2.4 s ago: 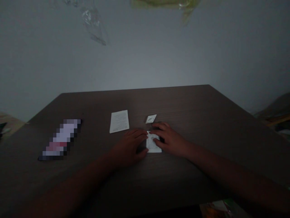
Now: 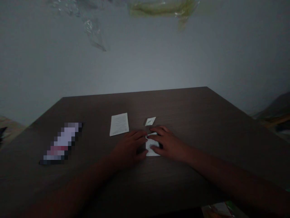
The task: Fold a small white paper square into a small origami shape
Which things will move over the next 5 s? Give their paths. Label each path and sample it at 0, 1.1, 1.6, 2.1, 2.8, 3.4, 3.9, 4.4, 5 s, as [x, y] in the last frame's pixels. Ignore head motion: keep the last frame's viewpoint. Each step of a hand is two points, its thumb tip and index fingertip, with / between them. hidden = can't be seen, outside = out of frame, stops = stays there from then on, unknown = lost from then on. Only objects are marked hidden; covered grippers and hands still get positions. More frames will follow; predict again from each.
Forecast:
right hand: [150, 147]/[145, 138] [157, 133]/[155, 135] [158, 136]/[157, 136] [157, 135]/[156, 135] [159, 142]/[154, 138] [160, 147]/[154, 138] [156, 145]/[154, 137] [156, 149]/[154, 138] [154, 154]/[146, 141]

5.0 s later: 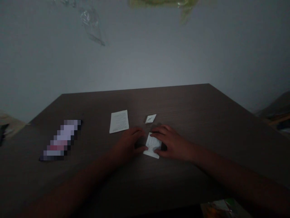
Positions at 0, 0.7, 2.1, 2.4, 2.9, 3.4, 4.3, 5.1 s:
small white printed paper sheet: [153, 145] [154, 146] [152, 139] [152, 139] [152, 138] [153, 140] stops
left hand: [144, 148]/[145, 138] [145, 143]/[147, 141] [140, 143]/[145, 142] [140, 144]/[146, 138] [141, 142]/[145, 141] [146, 140]/[146, 141] [144, 141]/[149, 137] [141, 147]/[149, 137]
right hand: [154, 151]/[146, 138] [156, 136]/[154, 138] [151, 156]/[143, 147] [151, 155]/[145, 148] [154, 139]/[149, 140] [155, 140]/[151, 139] [158, 147]/[149, 135] [159, 151]/[149, 136]

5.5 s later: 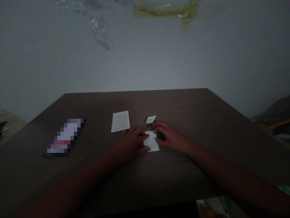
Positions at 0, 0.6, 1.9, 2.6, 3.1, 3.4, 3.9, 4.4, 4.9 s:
right hand: [156, 139]/[153, 136] [157, 135]/[156, 133] [158, 135]/[159, 131] [158, 145]/[155, 139] [156, 151]/[153, 141] [157, 137]/[158, 131] [156, 141]/[156, 133] [155, 148]/[152, 132] [157, 131]/[155, 126]

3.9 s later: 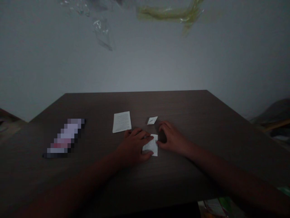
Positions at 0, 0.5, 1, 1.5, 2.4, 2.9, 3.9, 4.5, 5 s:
small white printed paper sheet: [150, 145] [150, 145] [150, 145] [150, 145] [149, 143] [150, 143] [151, 145] [152, 152] [152, 151]
left hand: [149, 152]/[153, 139] [149, 152]/[153, 140] [150, 153]/[151, 140] [149, 155]/[150, 142] [143, 140]/[146, 142] [142, 147]/[146, 142] [147, 150]/[150, 148] [146, 150]/[149, 144] [145, 145]/[146, 137]
right hand: [157, 142]/[157, 134] [156, 149]/[153, 133] [158, 132]/[156, 127] [157, 140]/[153, 137] [156, 148]/[154, 150] [157, 147]/[155, 149] [160, 139]/[158, 142] [153, 150]/[148, 140] [156, 141]/[156, 142]

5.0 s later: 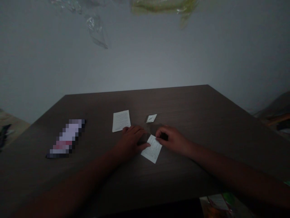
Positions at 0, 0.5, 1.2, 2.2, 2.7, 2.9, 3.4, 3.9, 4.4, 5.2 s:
small white printed paper sheet: [152, 149] [153, 137] [156, 144] [152, 138] [152, 138] [152, 139] [152, 139] [155, 140] [155, 139] [153, 140]
left hand: [146, 143]/[147, 136] [142, 138]/[142, 133] [145, 139]/[145, 132] [141, 134]/[141, 136] [141, 134]/[140, 135] [141, 134]/[140, 135] [142, 134]/[142, 134] [142, 139]/[145, 138] [140, 142]/[147, 142] [146, 146]/[150, 143]
right hand: [156, 139]/[157, 140] [159, 132]/[158, 125] [153, 141]/[153, 143] [159, 131]/[161, 134] [159, 131]/[160, 134] [159, 131]/[160, 134] [159, 131]/[160, 134] [160, 129]/[159, 128] [154, 149]/[152, 147] [156, 140]/[150, 139]

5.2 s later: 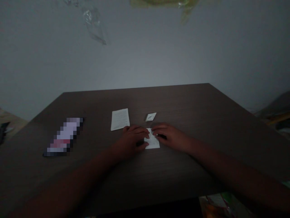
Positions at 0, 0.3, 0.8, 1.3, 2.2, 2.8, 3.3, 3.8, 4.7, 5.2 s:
left hand: [146, 144]/[150, 141] [145, 144]/[151, 139] [146, 146]/[153, 143] [149, 146]/[154, 138] [151, 148]/[155, 135] [151, 149]/[154, 134] [152, 152]/[153, 139] [152, 150]/[153, 142] [146, 146]/[152, 142] [142, 144]/[153, 141]
right hand: [156, 139]/[150, 138] [157, 146]/[148, 137] [156, 139]/[154, 137] [157, 136]/[157, 133] [157, 151]/[153, 138] [159, 131]/[160, 122] [158, 135]/[155, 132] [158, 137]/[156, 134] [158, 134]/[157, 135] [155, 141]/[153, 140]

